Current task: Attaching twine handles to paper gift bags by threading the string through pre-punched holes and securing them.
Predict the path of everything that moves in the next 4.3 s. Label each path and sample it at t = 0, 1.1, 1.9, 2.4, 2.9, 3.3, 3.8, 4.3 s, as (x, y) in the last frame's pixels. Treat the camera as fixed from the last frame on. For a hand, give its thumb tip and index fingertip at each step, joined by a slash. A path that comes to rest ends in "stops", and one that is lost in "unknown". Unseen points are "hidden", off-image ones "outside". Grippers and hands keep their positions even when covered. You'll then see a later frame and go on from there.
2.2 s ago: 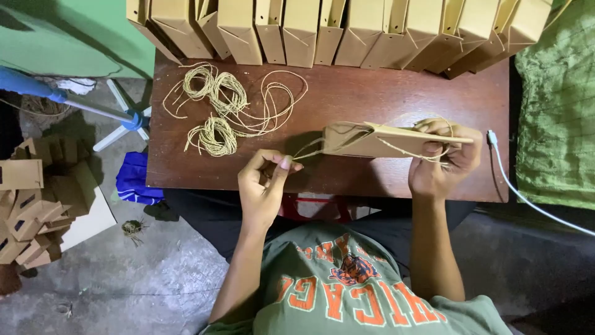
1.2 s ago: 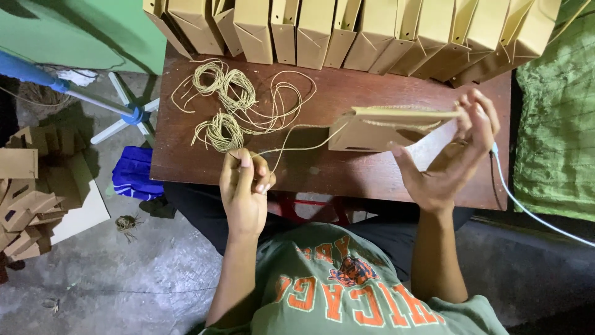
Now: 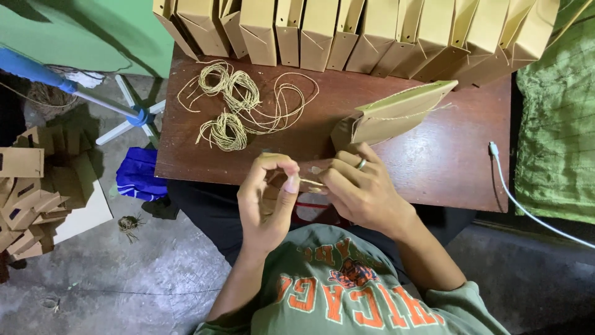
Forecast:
brown paper gift bag with window: (390, 115) (390, 115) (390, 115) (390, 115) (400, 131) (401, 140) (406, 141) (423, 136)
twine handle string: (311, 184) (313, 189) (321, 195) (329, 170) (295, 154) (295, 139) (295, 131) (307, 133)
left hand: (294, 175)/(299, 170) (320, 191)/(311, 180) (321, 197)/(316, 197) (287, 200)/(278, 197) (229, 163)/(226, 174) (196, 138)/(195, 152) (200, 121)/(199, 129) (220, 135)/(221, 142)
right hand: (314, 179)/(332, 187) (320, 186)/(330, 190) (313, 192)/(326, 186) (436, 130)/(509, 69) (418, 122)/(429, 105) (425, 125)/(435, 124) (431, 143)/(453, 122) (440, 125)/(443, 126)

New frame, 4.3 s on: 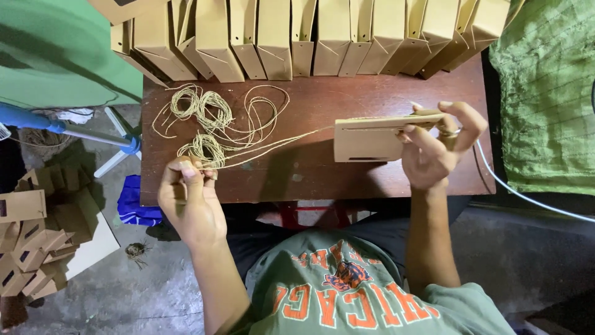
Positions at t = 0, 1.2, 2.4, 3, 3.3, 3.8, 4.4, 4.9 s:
brown paper gift bag with window: (379, 138) (382, 150) (383, 149) (384, 147) (384, 150) stops
left hand: (187, 161)/(190, 167) (184, 158)/(185, 168) (185, 157)/(184, 158) (189, 160)/(187, 160) (192, 156)/(191, 157) (181, 141)/(181, 143) (181, 147)/(184, 153) (183, 158)/(180, 169)
right hand: (401, 122)/(403, 122) (410, 140)/(451, 122) (417, 145)/(444, 128) (421, 123)/(426, 136) (416, 129)/(425, 140) (399, 137)/(418, 140) (414, 150)/(444, 126) (412, 152)/(447, 127)

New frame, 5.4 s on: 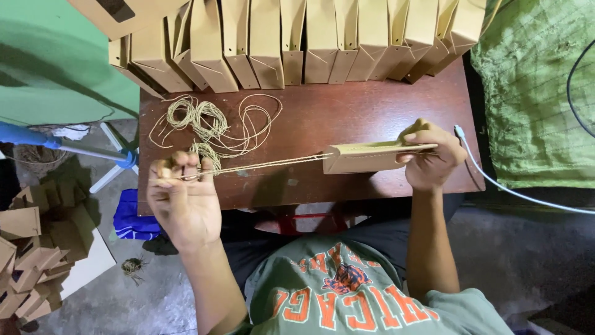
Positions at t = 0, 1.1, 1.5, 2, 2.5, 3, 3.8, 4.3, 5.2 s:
brown paper gift bag with window: (374, 157) (371, 159) (370, 160) (378, 164) (381, 159) (368, 170) (357, 174) (361, 178) (351, 178)
twine handle string: (268, 165) (309, 173) (309, 173) (320, 159) (313, 134) (273, 149) (264, 156) (322, 154) (334, 177)
left hand: (166, 174)/(170, 173) (295, 176)/(269, 202) (293, 176)/(265, 205) (306, 157)/(278, 185) (348, 197)/(344, 188) (323, 171)/(322, 157) (312, 165)/(311, 176) (327, 188)/(315, 173) (326, 188)/(318, 183)
right hand: (398, 150)/(404, 140) (394, 164)/(397, 146) (397, 157)/(394, 155) (409, 148)/(407, 153) (404, 143)/(406, 150) (390, 160)/(392, 164) (379, 169)/(379, 163) (382, 174)/(382, 171) (374, 176)/(379, 174)

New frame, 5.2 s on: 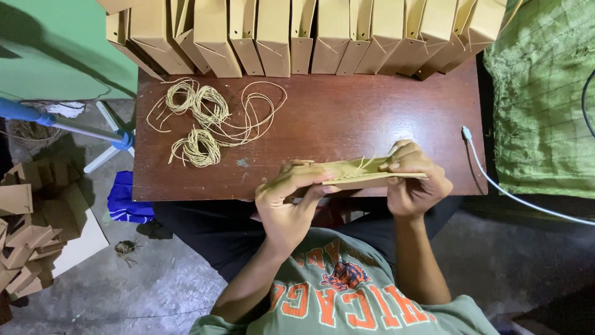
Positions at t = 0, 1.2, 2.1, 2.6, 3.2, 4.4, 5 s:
brown paper gift bag with window: (363, 174) (364, 183) (373, 174) (373, 174) (378, 166) (358, 159) (355, 132)
twine handle string: (346, 172) (352, 198) (375, 186) (380, 189) (413, 167) (351, 182) (328, 173)
left hand: (337, 183)/(329, 178) (343, 205)/(337, 206) (344, 186)/(336, 185) (358, 201)/(344, 193) (390, 219)/(375, 213) (346, 189)/(343, 192) (321, 172)/(316, 182)
right hand: (387, 173)/(390, 171) (370, 195)/(363, 193) (415, 191)/(418, 188) (418, 179)/(424, 185) (411, 153)/(414, 156) (362, 172)/(362, 170) (333, 169)/(342, 169)

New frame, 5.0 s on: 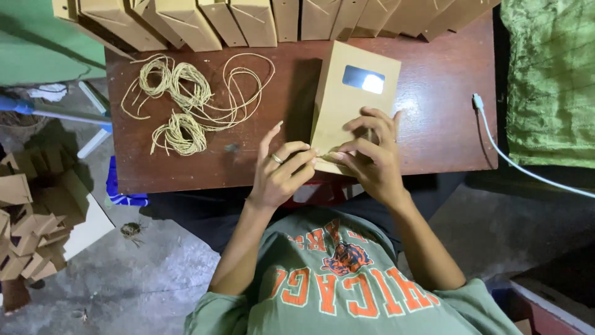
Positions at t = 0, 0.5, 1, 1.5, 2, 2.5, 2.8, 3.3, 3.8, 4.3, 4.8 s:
brown paper gift bag with window: (355, 107) (340, 107) (338, 106) (338, 107) (340, 106) stops
twine handle string: (325, 155) (319, 159) (323, 162) (325, 162) (333, 160) (323, 161) (317, 161) (319, 158) (319, 157) (336, 160) (339, 160)
left hand: (317, 155)/(312, 165) (315, 169)/(312, 157) (319, 163)/(314, 162) (317, 163)/(313, 163) (316, 163)/(312, 162) (313, 158)/(314, 159) (311, 157)/(314, 158) (315, 159)/(318, 159) (313, 159)/(319, 159) (316, 159)/(318, 157) (327, 163)/(322, 161)
right hand: (331, 150)/(341, 149) (323, 156)/(330, 154) (325, 158)/(335, 157) (329, 157)/(340, 157) (343, 157)/(348, 156) (329, 166)/(330, 169) (317, 164)/(319, 166) (326, 155)/(322, 162) (320, 156)/(320, 157) (351, 156)/(350, 158) (358, 152)/(356, 155)

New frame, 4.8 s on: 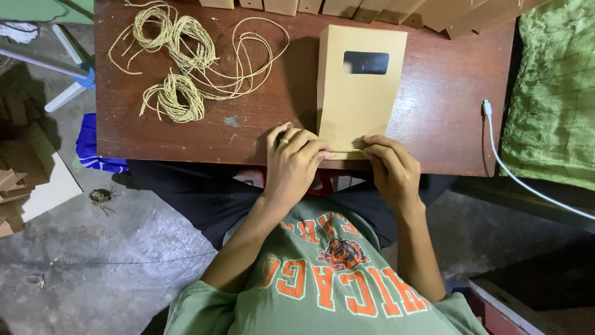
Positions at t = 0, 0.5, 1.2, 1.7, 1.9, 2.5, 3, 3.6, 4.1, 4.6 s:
twine handle string: (346, 151) (348, 152) (338, 147) (342, 139) (345, 141) (336, 146) (340, 146) (346, 146) (354, 147) (356, 143)
right hand: (367, 145)/(365, 148) (370, 144)/(370, 149) (353, 149)/(346, 154) (356, 139)/(354, 141) (366, 141)/(365, 132) (344, 141)/(345, 141) (347, 141)/(349, 143) (350, 141)/(355, 144) (370, 140)/(371, 142) (376, 137)/(376, 140)

